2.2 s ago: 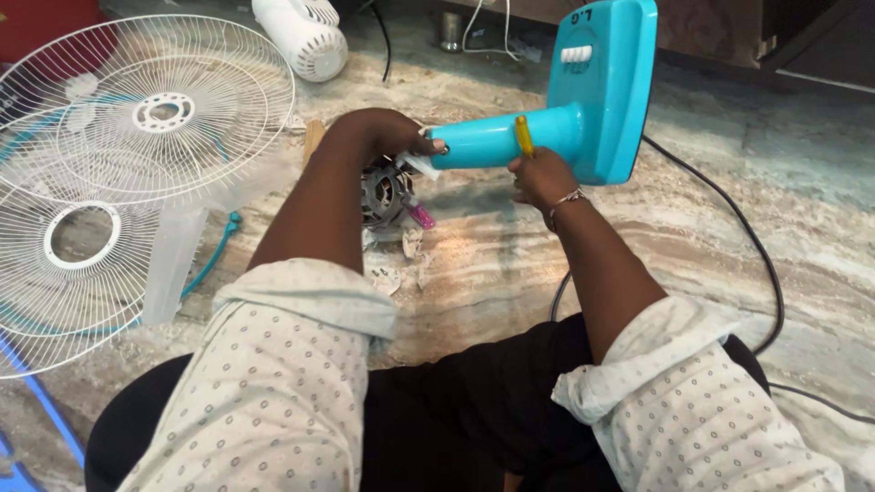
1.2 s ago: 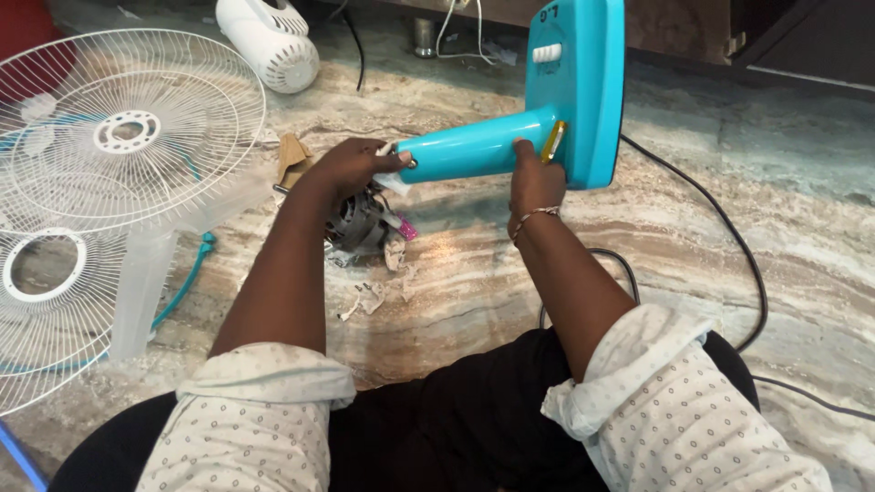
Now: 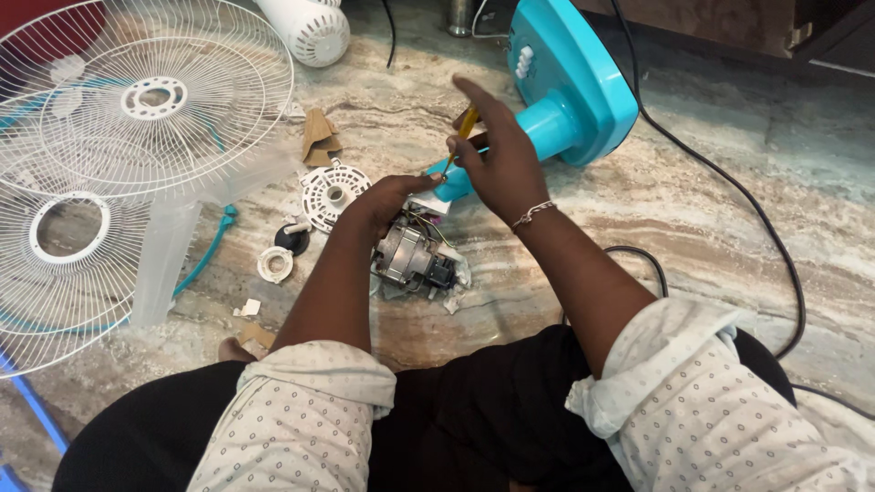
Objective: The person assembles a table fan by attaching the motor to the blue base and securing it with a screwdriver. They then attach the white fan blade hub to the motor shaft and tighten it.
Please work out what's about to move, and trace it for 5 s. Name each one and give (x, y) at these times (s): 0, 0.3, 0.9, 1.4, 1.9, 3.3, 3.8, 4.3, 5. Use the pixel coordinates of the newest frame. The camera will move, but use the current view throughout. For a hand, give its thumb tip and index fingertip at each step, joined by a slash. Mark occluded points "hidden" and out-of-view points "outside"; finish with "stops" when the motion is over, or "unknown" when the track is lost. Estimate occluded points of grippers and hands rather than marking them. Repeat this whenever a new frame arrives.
yellow screwdriver: (462, 135) (459, 139) (456, 139) (449, 143) (443, 147) (442, 145) (437, 152) (444, 145) (444, 141)
right hand: (450, 143)/(456, 77) (445, 153)/(448, 90) (443, 151)/(442, 92) (439, 152)/(431, 95) (429, 152)/(414, 102) (427, 153)/(422, 119) (430, 150)/(416, 126) (425, 153)/(416, 120) (429, 148)/(420, 116)

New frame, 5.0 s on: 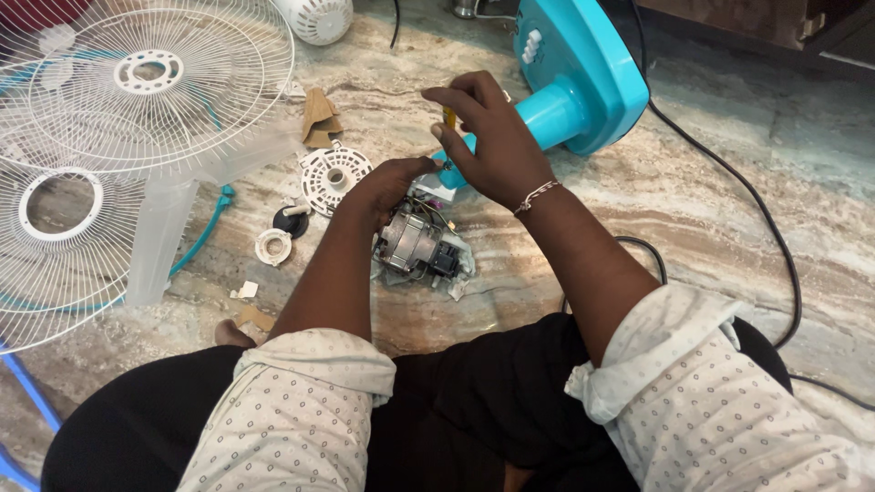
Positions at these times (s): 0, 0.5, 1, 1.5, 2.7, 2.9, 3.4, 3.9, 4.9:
right hand: (432, 132)/(424, 99) (429, 138)/(425, 106) (432, 150)/(414, 102) (432, 147)/(428, 113) (438, 142)/(416, 97) (436, 134)/(424, 79) (435, 135)/(425, 98) (437, 134)/(435, 98) (440, 130)/(427, 94)

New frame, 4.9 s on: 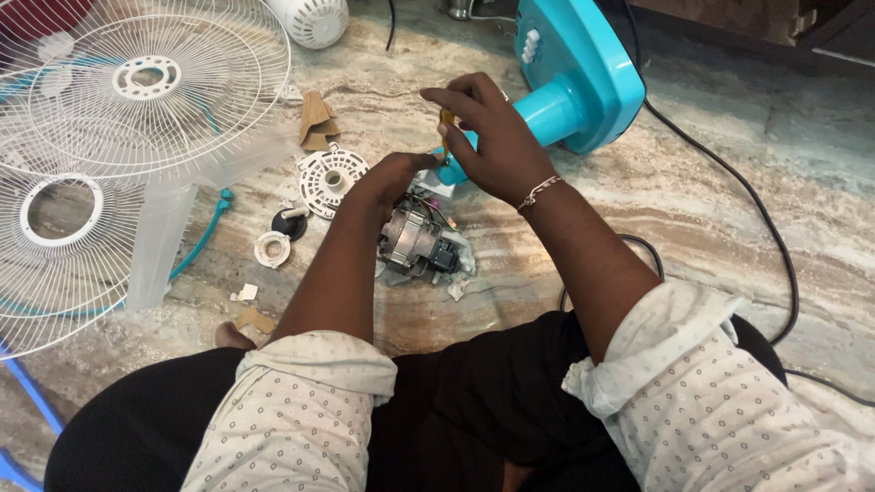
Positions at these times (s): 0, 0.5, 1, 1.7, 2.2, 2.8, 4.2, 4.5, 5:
yellow screwdriver: (446, 126) (451, 130) (449, 129) (439, 127) (440, 133) (437, 129) (431, 136) (440, 136) (446, 134)
left hand: (439, 159)/(435, 166) (440, 161)/(430, 165) (437, 159)/(429, 165) (438, 160)/(437, 167) (439, 162)/(440, 170) (348, 97)/(429, 121) (431, 171)/(442, 158) stops
right hand: (436, 129)/(422, 94) (434, 137)/(425, 97) (432, 138)/(423, 94) (428, 133)/(415, 80) (431, 143)/(418, 85) (434, 137)/(414, 97) (429, 147)/(409, 111) (438, 139)/(419, 104) (433, 145)/(426, 110)

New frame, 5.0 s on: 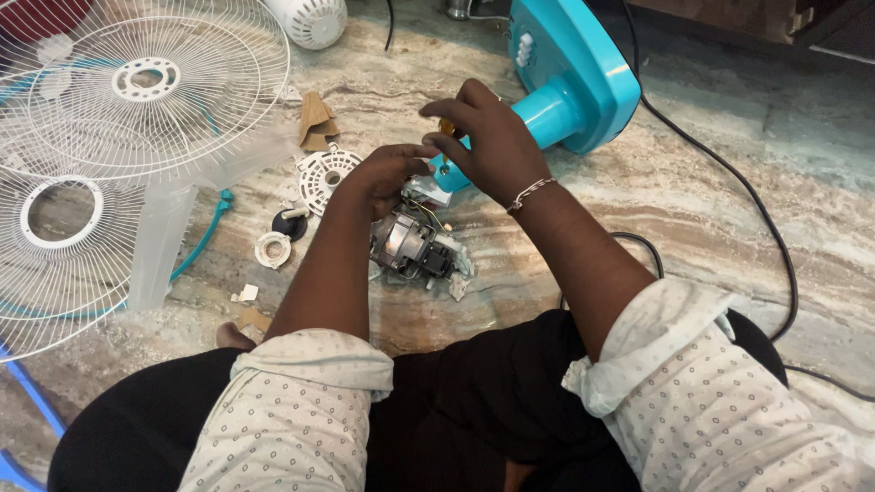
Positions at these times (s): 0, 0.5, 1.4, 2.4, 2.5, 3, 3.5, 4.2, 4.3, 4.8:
yellow screwdriver: (446, 134) (446, 135) (440, 134) (442, 133) (438, 133) (435, 148) (440, 137) (430, 144) (425, 150) (430, 140)
left hand: (428, 170)/(437, 157) (438, 163)/(441, 166) (438, 164)/(441, 162) (435, 160)/(437, 164) (433, 155)/(435, 163) (436, 160)/(438, 158) (433, 155)/(436, 165) (427, 151)/(439, 155) (427, 153)/(436, 158) (436, 166)/(438, 161)
right hand: (433, 145)/(425, 111) (431, 145)/(422, 108) (436, 142)/(422, 109) (429, 141)/(435, 121) (429, 143)/(420, 118) (433, 145)/(408, 125) (433, 143)/(425, 115) (423, 152)/(405, 125) (423, 163)/(392, 131) (437, 151)/(413, 121)

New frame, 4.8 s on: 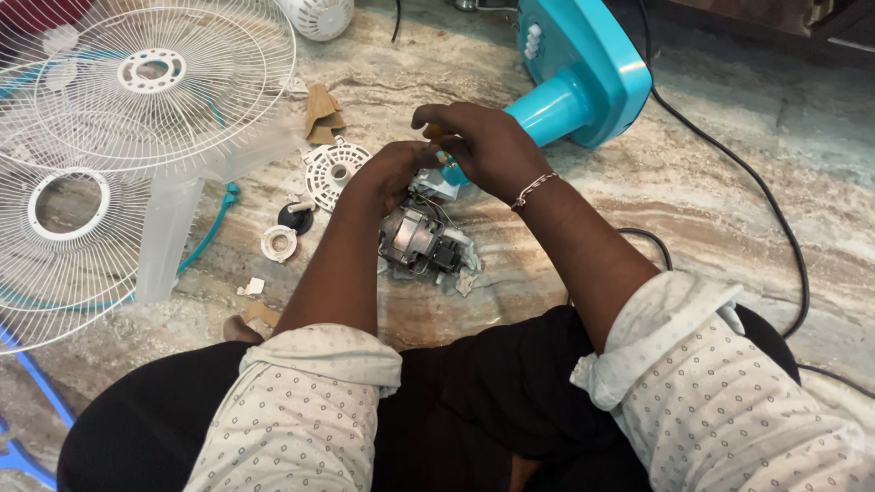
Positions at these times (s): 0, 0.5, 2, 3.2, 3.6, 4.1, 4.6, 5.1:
yellow screwdriver: (435, 135) (436, 134) (443, 140) (441, 135) (442, 131) (442, 132) (461, 130) (447, 145)
right hand: (442, 146)/(418, 116) (435, 140)/(425, 114) (437, 138)/(421, 115) (445, 127)/(419, 111) (444, 128)/(424, 114) (439, 136)/(443, 114) (451, 130)/(438, 92) (461, 150)/(415, 118)

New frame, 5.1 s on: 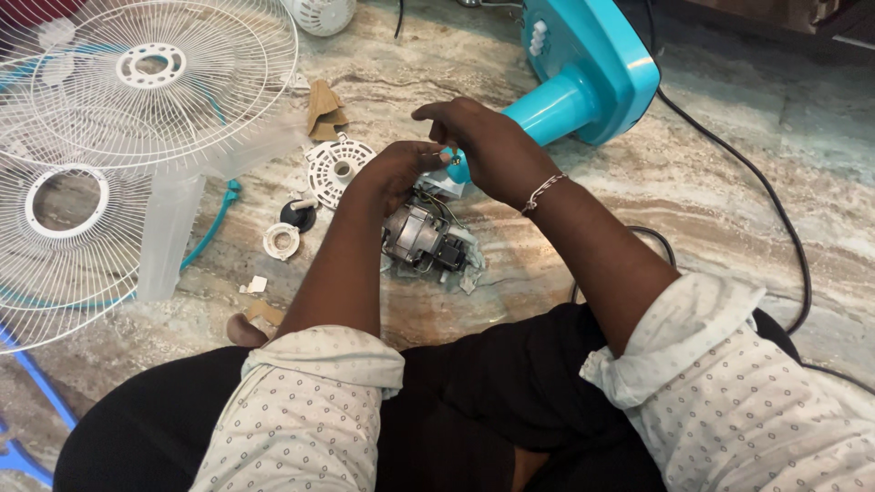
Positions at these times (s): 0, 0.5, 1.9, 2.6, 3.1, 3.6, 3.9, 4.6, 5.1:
left hand: (449, 161)/(453, 155) (450, 159)/(455, 156) (451, 162)/(452, 164) (450, 162)/(456, 159) (450, 162)/(455, 159) (445, 167)/(449, 151) (450, 164)/(454, 160) (417, 117)/(446, 146) (413, 108)/(450, 149)
right hand: (466, 146)/(421, 113) (463, 129)/(437, 109) (437, 144)/(433, 118) (446, 135)/(446, 115) (446, 131)/(447, 104) (443, 151)/(415, 131) (440, 139)/(431, 116) (452, 144)/(419, 105) (443, 134)/(439, 103)

